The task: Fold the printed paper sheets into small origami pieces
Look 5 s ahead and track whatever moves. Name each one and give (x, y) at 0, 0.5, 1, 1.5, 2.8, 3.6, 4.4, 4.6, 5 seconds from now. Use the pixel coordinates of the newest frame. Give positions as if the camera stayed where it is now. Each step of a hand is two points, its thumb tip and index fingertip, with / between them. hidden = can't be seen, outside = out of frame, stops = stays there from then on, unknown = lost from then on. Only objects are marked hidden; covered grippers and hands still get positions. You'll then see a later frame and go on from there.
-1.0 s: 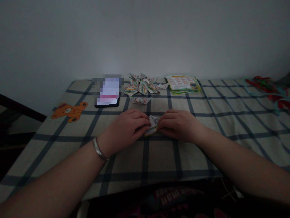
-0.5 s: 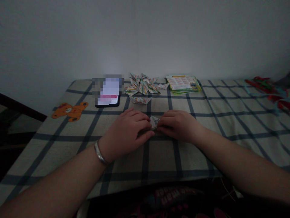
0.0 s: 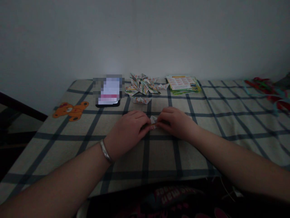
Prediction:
left hand: (153, 128)/(150, 126) (151, 127)/(152, 123) (150, 128)/(155, 126) (150, 130)/(155, 127) (141, 127)/(150, 126) (147, 130)/(151, 128) (146, 129)/(152, 127) (145, 129)/(150, 127) (142, 127)/(146, 128)
right hand: (157, 124)/(158, 124) (157, 123)/(158, 123) (158, 120)/(160, 121) (158, 120)/(160, 121) (158, 120)/(160, 120) (161, 125)/(159, 126) (171, 125)/(169, 126) (173, 125)/(171, 126) (175, 124)/(174, 126)

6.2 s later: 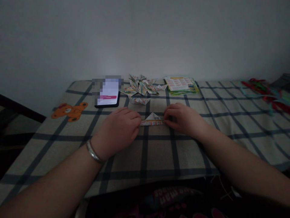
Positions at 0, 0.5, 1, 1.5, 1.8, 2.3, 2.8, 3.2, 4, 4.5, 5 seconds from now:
left hand: (138, 126)/(138, 128) (144, 126)/(148, 107) (144, 127)/(146, 124) (145, 125)/(145, 127) (144, 124)/(144, 125) (149, 123)/(149, 123) (149, 123)/(149, 125) (149, 121)/(148, 124) (149, 121)/(149, 124) (151, 125)/(150, 128) (151, 124)/(151, 125)
right hand: (166, 121)/(166, 122) (161, 122)/(162, 123) (159, 124)/(160, 125) (158, 123)/(160, 121) (158, 122)/(158, 122) (158, 123)/(159, 124) (162, 124)/(157, 123) (161, 123)/(156, 122) (159, 123)/(155, 121) (156, 124)/(156, 124) (156, 122)/(158, 124)

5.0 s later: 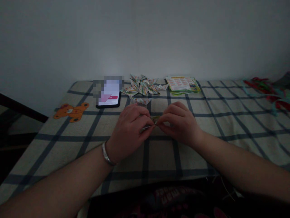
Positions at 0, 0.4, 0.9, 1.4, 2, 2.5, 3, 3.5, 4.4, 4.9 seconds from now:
folded printed paper: (154, 122) (155, 124) (155, 123) (154, 122) (153, 122) (151, 118) (152, 114) (151, 112) (151, 118) (154, 117)
left hand: (153, 124)/(152, 125) (153, 126)/(154, 127) (152, 125)/(151, 124) (151, 125)/(151, 124) (151, 123)/(152, 124) (150, 121)/(150, 117) (146, 121)/(149, 111) (149, 123)/(154, 103) (149, 122)/(153, 119) (148, 121)/(152, 114)
right hand: (158, 122)/(159, 124) (159, 124)/(160, 127) (163, 120)/(163, 123) (159, 122)/(161, 123) (158, 123)/(157, 122) (162, 116)/(162, 117) (165, 112)/(163, 108) (159, 120)/(154, 115) (156, 129)/(154, 120) (161, 120)/(159, 120)

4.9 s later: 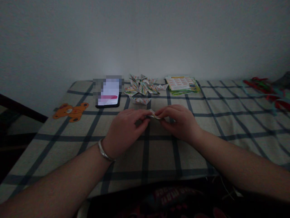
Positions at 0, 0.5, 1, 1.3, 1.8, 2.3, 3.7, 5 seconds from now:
left hand: (147, 120)/(152, 114) (148, 118)/(148, 119) (147, 120)/(148, 123) (147, 120)/(147, 124) (148, 120)/(151, 122) (150, 122)/(152, 124) (153, 123)/(152, 125) (151, 122)/(151, 122)

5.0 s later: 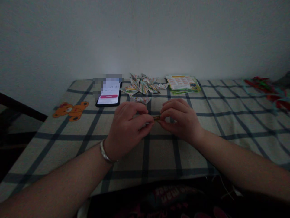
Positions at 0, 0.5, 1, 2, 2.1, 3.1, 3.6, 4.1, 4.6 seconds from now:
folded printed paper: (155, 118) (154, 119) (153, 121) (153, 108) (154, 108) (153, 120) (154, 122) (154, 122) hidden
left hand: (151, 121)/(151, 122) (151, 120)/(150, 121) (153, 121)/(150, 122) (143, 115)/(144, 110) (142, 115)/(144, 110) (151, 121)/(152, 121) (151, 122)/(151, 123) (153, 123)/(152, 125) (153, 123)/(154, 127)
right hand: (161, 119)/(162, 121) (157, 120)/(158, 117) (157, 122)/(157, 121) (166, 108)/(169, 109) (166, 108)/(168, 109) (158, 121)/(159, 121) (159, 121)/(159, 123) (160, 122)/(159, 125) (160, 124)/(159, 126)

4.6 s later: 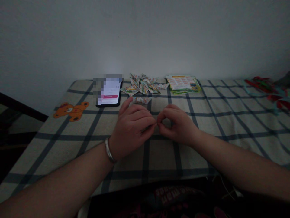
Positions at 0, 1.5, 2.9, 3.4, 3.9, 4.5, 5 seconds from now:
folded printed paper: hidden (151, 116) (155, 118) (155, 120) (154, 121) (155, 122) (155, 124)
left hand: (153, 123)/(154, 127) (147, 118)/(149, 110) (147, 118)/(147, 118) (152, 122)/(150, 121) (151, 121)/(151, 121) (151, 121)/(151, 123) (152, 124)/(151, 126)
right hand: (160, 125)/(160, 126) (164, 114)/(162, 112) (159, 122)/(159, 120) (158, 123)/(158, 123) (158, 123)/(159, 122) (157, 122)/(157, 122) (160, 125)/(158, 125)

